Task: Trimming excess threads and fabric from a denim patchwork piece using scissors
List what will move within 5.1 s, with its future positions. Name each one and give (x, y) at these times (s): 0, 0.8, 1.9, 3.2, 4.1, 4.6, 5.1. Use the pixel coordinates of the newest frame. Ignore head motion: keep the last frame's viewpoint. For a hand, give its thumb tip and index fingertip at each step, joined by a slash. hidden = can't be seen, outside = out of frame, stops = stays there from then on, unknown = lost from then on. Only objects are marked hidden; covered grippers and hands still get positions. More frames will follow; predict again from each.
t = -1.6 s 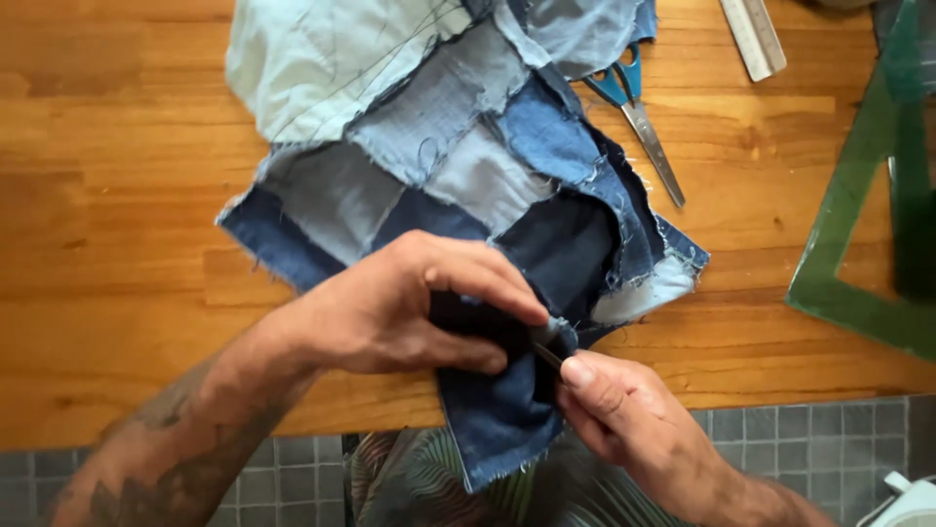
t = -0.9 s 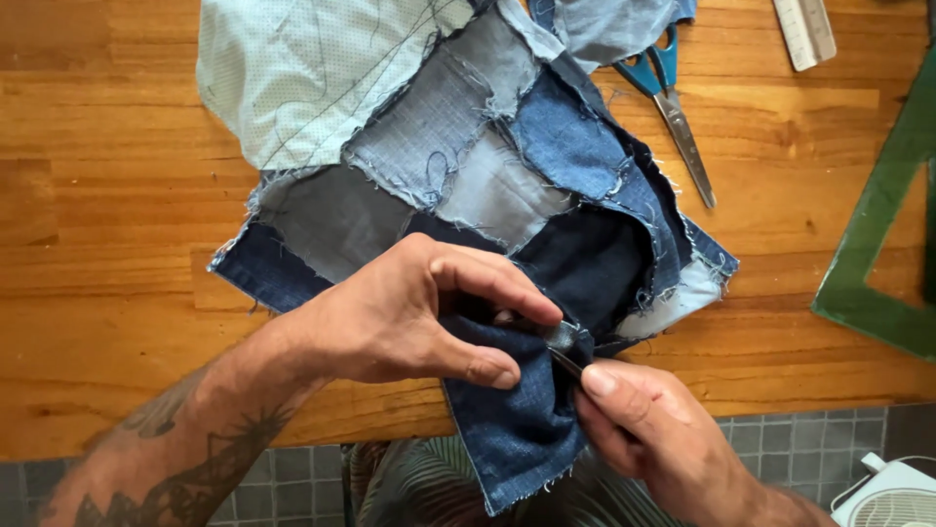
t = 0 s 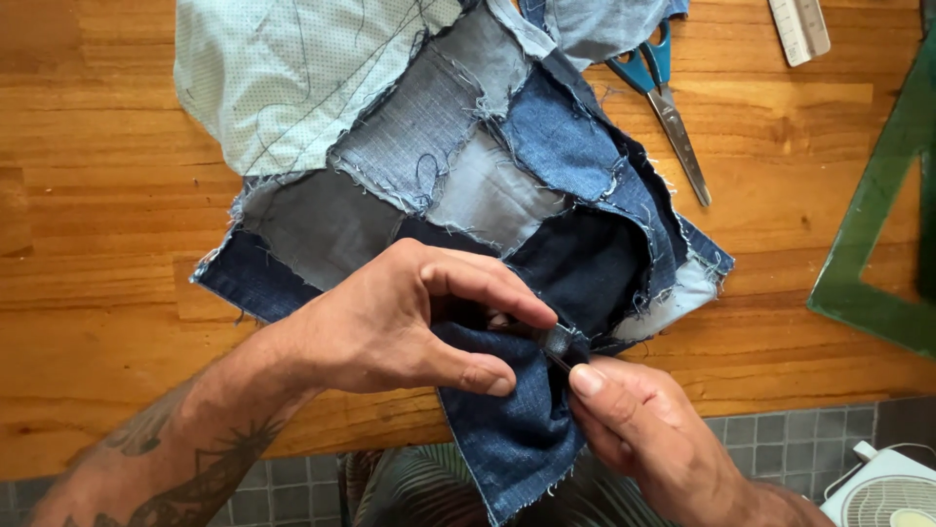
denim patchwork piece: (471, 215) (470, 214) (541, 300) (518, 266) (523, 251) (534, 249) (548, 242)
small dark thread snips: (562, 365) (560, 361) hidden (605, 366) (717, 399) (607, 415) (596, 394)
left hand: (512, 389)/(549, 329) (515, 393)/(554, 332) (552, 477)/(531, 371) (488, 463)/(458, 499) (548, 399)/(544, 344) (579, 397)/(573, 331) (582, 396)/(572, 331)
right hand: (582, 372)/(620, 435) (582, 369)/(620, 441) (577, 425)/(576, 425) (574, 403)/(575, 411) (709, 439)/(669, 438) (622, 426)/(595, 459) (609, 397)/(615, 452)

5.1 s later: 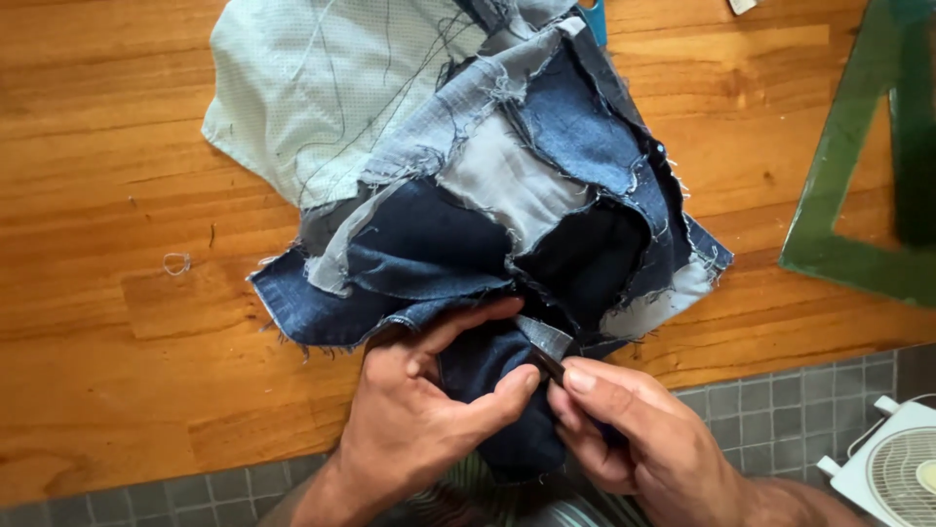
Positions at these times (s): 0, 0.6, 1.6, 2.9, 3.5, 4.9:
small dark thread snips: (556, 370) (552, 369) (564, 356) (635, 398) (629, 313) (537, 352)
left hand: (529, 374)/(516, 309) (530, 374)/(516, 308) (520, 379)/(519, 304) (523, 387)/(516, 306) (507, 405)/(553, 355) (502, 379)/(506, 283)
right hand: (568, 372)/(579, 427) (568, 376)/(583, 433) (580, 359)/(583, 420) (577, 392)/(577, 384) (571, 324)/(582, 344) (555, 358)/(562, 422)

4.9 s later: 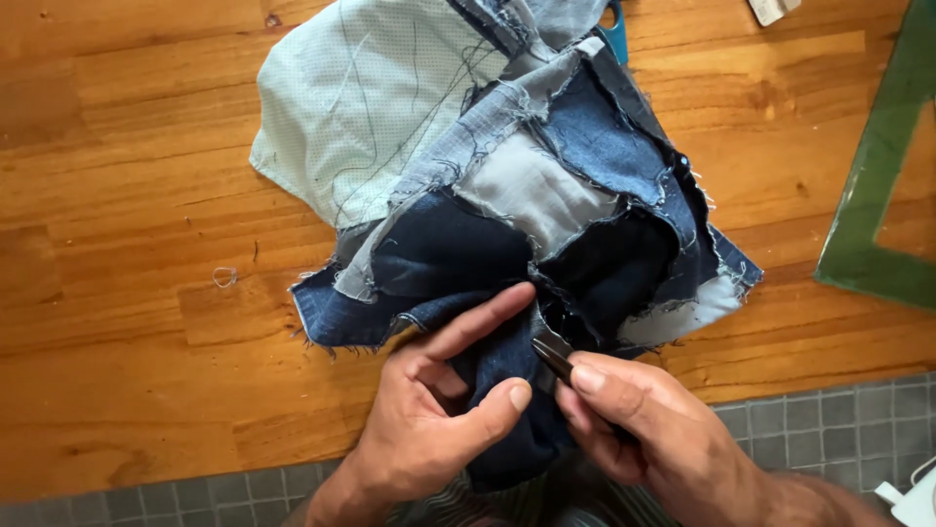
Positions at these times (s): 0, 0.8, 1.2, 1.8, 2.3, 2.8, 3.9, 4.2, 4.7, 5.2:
small dark thread snips: (562, 363) (560, 358) (579, 337) (565, 348) (565, 345) (569, 347) (560, 373) (565, 350) (562, 340) (559, 330)
right hand: (579, 370)/(586, 433) (580, 368)/(586, 434) (599, 347)/(592, 409) (580, 358)/(595, 419) (582, 356)/(592, 417) (586, 360)/(599, 416) (587, 393)/(551, 410) (587, 359)/(589, 422) (583, 343)/(581, 408) (584, 336)/(576, 395)

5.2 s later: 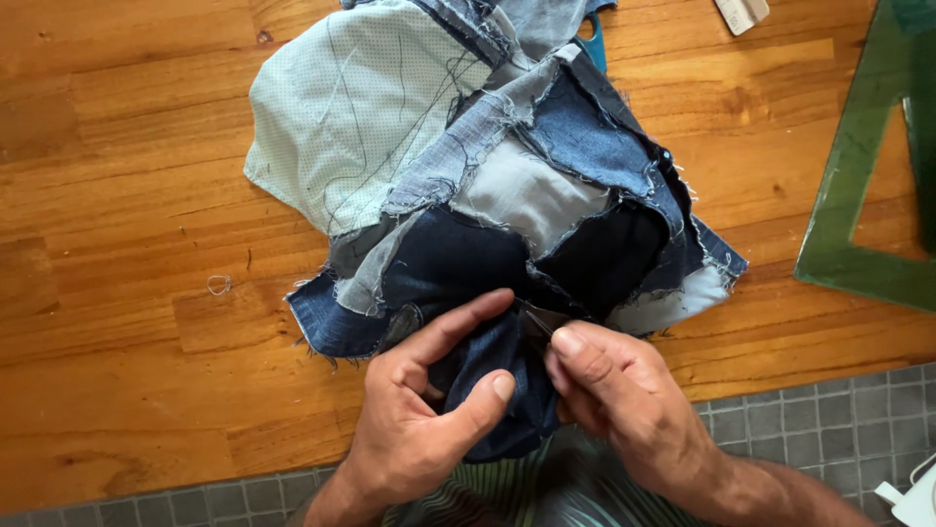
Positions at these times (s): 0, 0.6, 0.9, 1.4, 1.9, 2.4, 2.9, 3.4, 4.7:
denim patchwork piece: (491, 225) (489, 228) (487, 229) (490, 229) (493, 228) (476, 234) (466, 240) (417, 330) (390, 195)
small dark thread snips: (546, 331) (550, 311) (543, 358) (525, 344) (528, 338) (649, 302) (638, 376) hidden (562, 168)
left hand: (508, 380)/(505, 301) (471, 397)/(488, 310) (484, 382)/(491, 289) (482, 390)/(492, 292) (483, 394)/(490, 294) (461, 413)/(454, 324) (477, 458)/(367, 446) (454, 428)/(429, 405) (465, 252)/(469, 155)
right hand: (569, 336)/(563, 394) (565, 322)/(588, 375) (563, 359)/(540, 404) (544, 346)/(538, 404) (547, 345)/(557, 405) (574, 314)/(572, 318) (572, 381)/(577, 384) (532, 430)/(518, 408) (508, 181)/(536, 208)

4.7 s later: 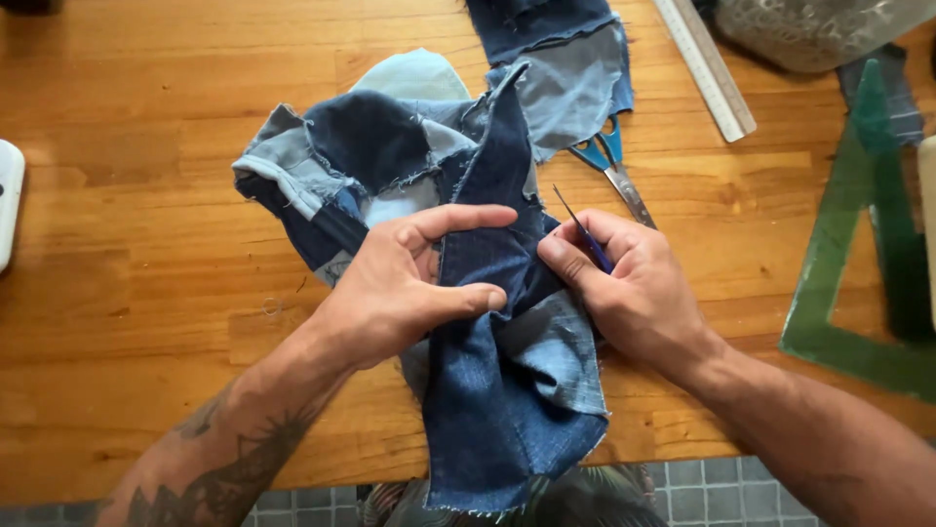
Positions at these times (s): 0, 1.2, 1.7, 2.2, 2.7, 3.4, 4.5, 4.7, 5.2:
denim patchwork piece: (446, 249) (435, 218) (436, 218) (434, 222) stops
small dark thread snips: (589, 242) (541, 274) (542, 267) (540, 269) (602, 246) (540, 287) (539, 270) (549, 256) (537, 262)
left hand: (508, 303)/(515, 224) (502, 275)/(487, 219) (505, 276)/(492, 222) (504, 280)/(490, 222) (497, 278)/(489, 243) (502, 281)/(494, 243) (500, 285)/(491, 244) stops
right hand: (543, 247)/(565, 271) (553, 269)/(544, 331) (558, 271)/(549, 330) (553, 275)/(552, 336) (546, 259)/(555, 270) (558, 299)/(549, 352) (555, 271)/(561, 340) (560, 262)/(565, 331) (556, 265)/(563, 329)

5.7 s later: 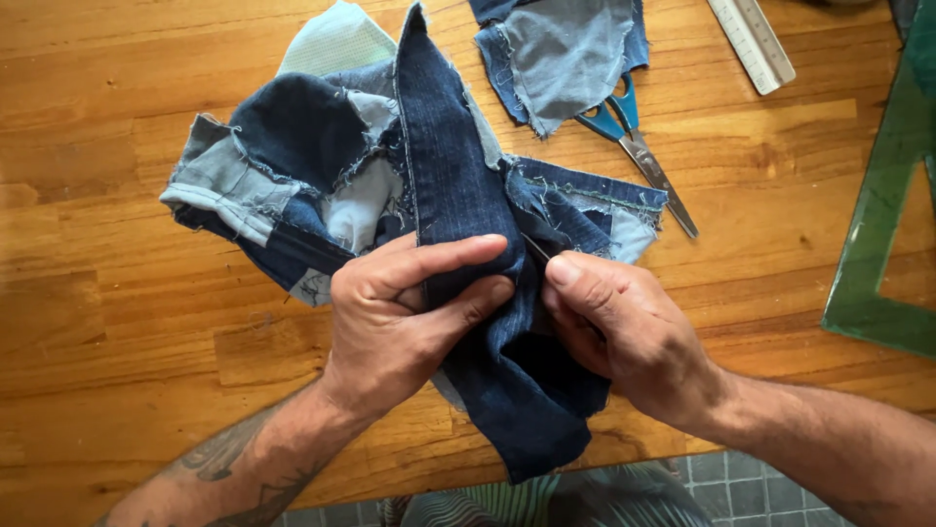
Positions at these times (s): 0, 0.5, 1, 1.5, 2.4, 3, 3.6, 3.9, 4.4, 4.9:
denim patchwork piece: (424, 227) (427, 227) (430, 228) (426, 228) (429, 232) (436, 246) (435, 240) (431, 239) stops
small dark thread snips: (541, 253) (543, 253) (570, 232) (548, 245) (613, 202) (599, 265) (553, 290) (533, 291) (538, 268) (533, 271)
left hand: (505, 291)/(496, 245) (506, 292)/(495, 245) (508, 298)/(499, 252) (510, 299)/(502, 253) (515, 312)/(506, 270) (516, 329)/(493, 322) (488, 280)/(459, 305) (485, 279)/(459, 307) (487, 283)/(453, 318) (487, 282)/(450, 318)
right hand: (561, 262)/(580, 330) (563, 261)/(582, 330) (587, 236)/(583, 304) (568, 257)/(579, 324) (611, 231)/(605, 265) (545, 275)/(556, 278) (584, 312)/(576, 339) (548, 314)/(564, 344) (557, 269)/(567, 334) (554, 278)/(580, 338)

